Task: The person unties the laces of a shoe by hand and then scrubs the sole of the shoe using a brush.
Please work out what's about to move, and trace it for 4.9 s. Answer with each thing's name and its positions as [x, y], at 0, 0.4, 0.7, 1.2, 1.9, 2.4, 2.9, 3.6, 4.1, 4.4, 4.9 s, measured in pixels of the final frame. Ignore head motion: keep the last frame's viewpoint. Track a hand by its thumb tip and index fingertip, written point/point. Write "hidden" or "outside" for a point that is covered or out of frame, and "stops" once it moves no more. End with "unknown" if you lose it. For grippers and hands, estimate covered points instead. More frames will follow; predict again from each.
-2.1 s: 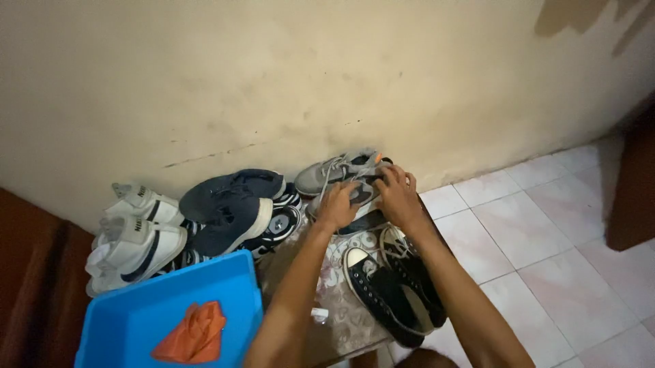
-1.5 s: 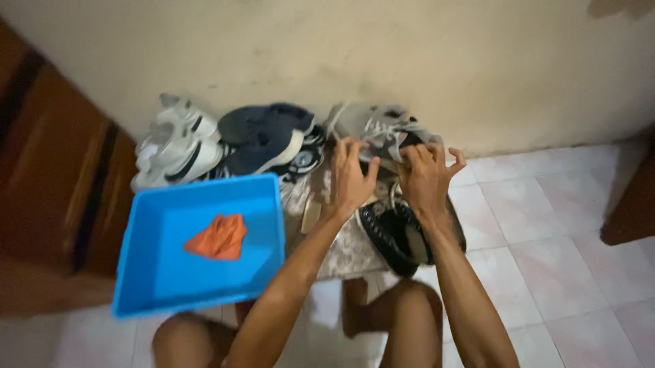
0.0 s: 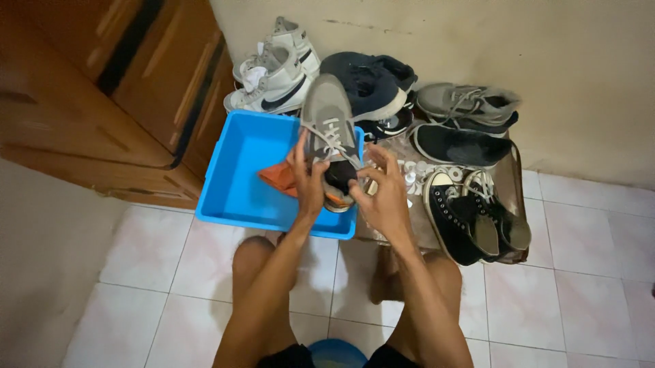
gray lace-up sneaker: [332, 138] [337, 133] [337, 135] [348, 138] [364, 135] [355, 167] [351, 182] [355, 197] stops
black sock: [340, 175] [358, 170] [391, 152] [407, 146] [403, 142] stops
left hand: [327, 159]/[304, 127] [338, 156]/[323, 128] [342, 156]/[323, 133] [341, 152]/[334, 130] [350, 164]/[348, 141] [333, 176]/[338, 156] [290, 142]/[302, 139] [371, 173]/[360, 142] [350, 169]/[354, 154] [347, 183]/[360, 169] [350, 182]/[354, 180]
right hand: [351, 181]/[357, 176] [383, 169]/[373, 174] [423, 159]/[409, 160] [423, 140]/[422, 147] [371, 157]/[372, 155] [392, 148]/[401, 130] [398, 168]/[406, 160] [347, 242]/[371, 228] [369, 216]/[398, 199] [375, 189]/[381, 188] [375, 194]/[379, 193]

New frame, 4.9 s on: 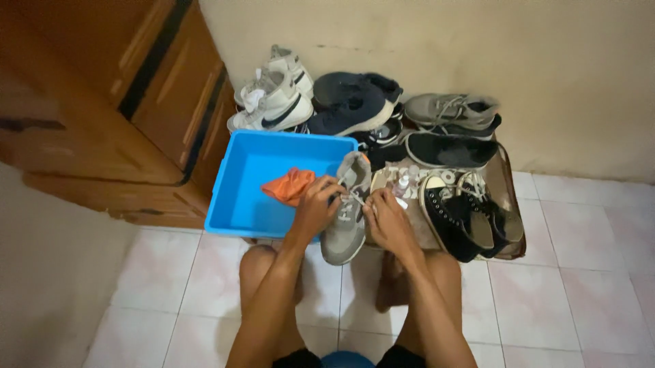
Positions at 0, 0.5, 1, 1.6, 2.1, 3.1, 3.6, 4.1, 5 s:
left hand: [341, 197]/[344, 195] [340, 201]/[342, 199] [341, 202]/[339, 200] [344, 192]/[340, 193] [342, 188]/[344, 187] [327, 194]/[336, 185] [329, 194]/[333, 186] [327, 185]/[328, 187] [334, 189]/[336, 188]
right hand: [364, 207]/[369, 206] [371, 202]/[374, 210] [352, 187]/[344, 197] [354, 199]/[355, 196] [356, 194]/[357, 195] [353, 197]/[356, 191] [356, 196]/[360, 191] [362, 193]/[364, 194] [355, 198]/[352, 195]

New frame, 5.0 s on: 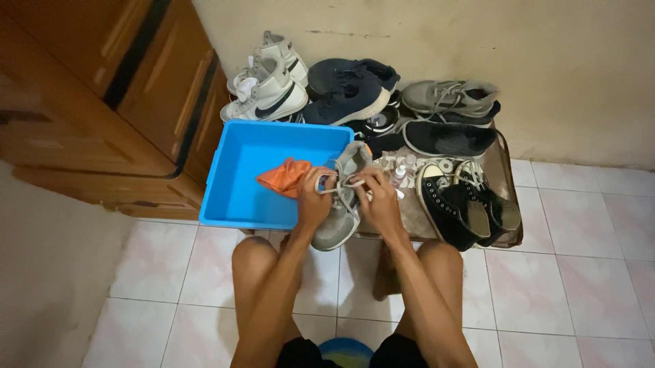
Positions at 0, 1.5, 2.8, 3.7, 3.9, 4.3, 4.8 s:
left hand: [334, 175]/[336, 175] [335, 179]/[339, 176] [301, 170]/[307, 171] [333, 195]/[337, 192] [323, 187]/[331, 178] [333, 188]/[329, 191] [341, 186]/[336, 174]
right hand: [355, 184]/[352, 181] [351, 188]/[350, 183] [386, 176]/[373, 181] [365, 190]/[358, 191] [356, 175]/[352, 163] [342, 199]/[347, 179] [336, 183]/[338, 182]

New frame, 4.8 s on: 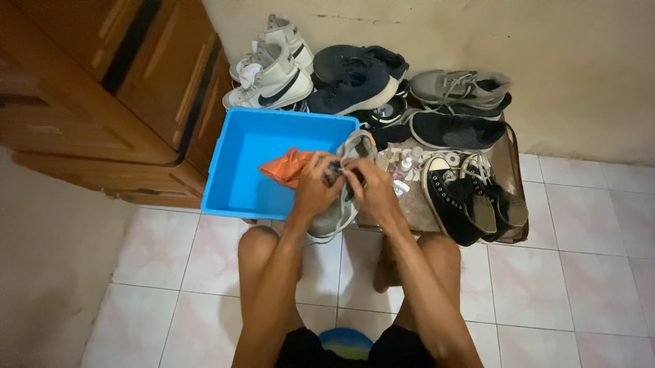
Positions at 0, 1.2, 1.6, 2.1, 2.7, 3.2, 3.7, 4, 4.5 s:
left hand: [346, 175]/[341, 163] [315, 168]/[310, 156] [340, 177]/[339, 177] [330, 174]/[330, 177] [338, 174]/[341, 169] [329, 170]/[338, 158] [326, 166]/[328, 161] [325, 162]/[327, 166] [341, 182]/[333, 177]
right hand: [342, 172]/[344, 170] [354, 184]/[357, 178] [348, 181]/[357, 186] [350, 185]/[350, 173] [347, 183]/[351, 177] [347, 178]/[350, 175] stops

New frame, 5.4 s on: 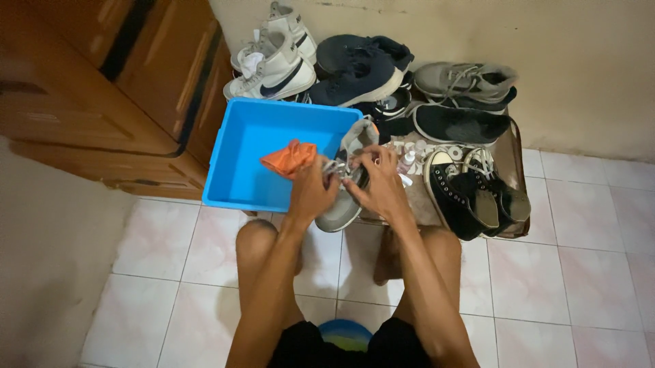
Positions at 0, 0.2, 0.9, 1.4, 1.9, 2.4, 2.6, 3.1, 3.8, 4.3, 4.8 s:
left hand: [340, 179]/[332, 167] [345, 193]/[327, 171] [359, 204]/[331, 160] [359, 203]/[354, 155] [360, 199]/[347, 155] stops
right hand: [345, 184]/[355, 168] [349, 182]/[355, 173] [355, 181]/[362, 176] [355, 181]/[358, 170] [356, 175]/[355, 174] [349, 175]/[355, 179] [354, 173]/[359, 180] [354, 179]/[358, 178] [359, 171]/[367, 174] [353, 170]/[353, 163] [389, 164]/[389, 166]

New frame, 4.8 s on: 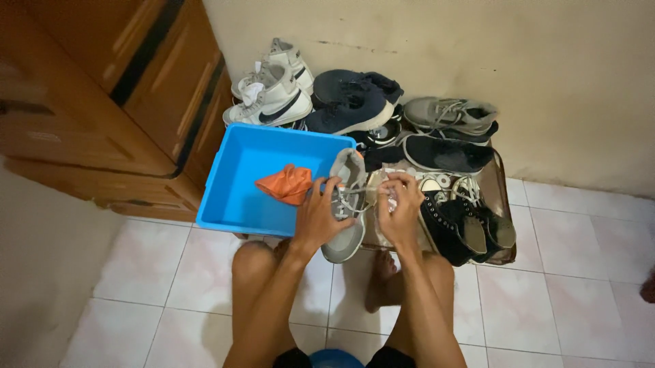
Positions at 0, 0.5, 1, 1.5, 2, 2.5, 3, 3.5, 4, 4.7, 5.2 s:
left hand: [355, 221]/[340, 178] [353, 219]/[338, 176] [344, 213]/[331, 166] [336, 201]/[337, 189] [340, 212]/[325, 225] [343, 202]/[340, 202] [339, 207]/[334, 204] [343, 209]/[341, 199] [341, 206]/[337, 198] [346, 209]/[340, 201] [339, 204]/[335, 203]
right hand: [381, 189]/[382, 191] [364, 183]/[367, 187] [369, 217]/[367, 210] [338, 225]/[341, 219] [354, 208]/[357, 204] [356, 202]/[355, 201] [351, 205]/[357, 205] [349, 208]/[354, 201] [357, 207]/[359, 204] stops

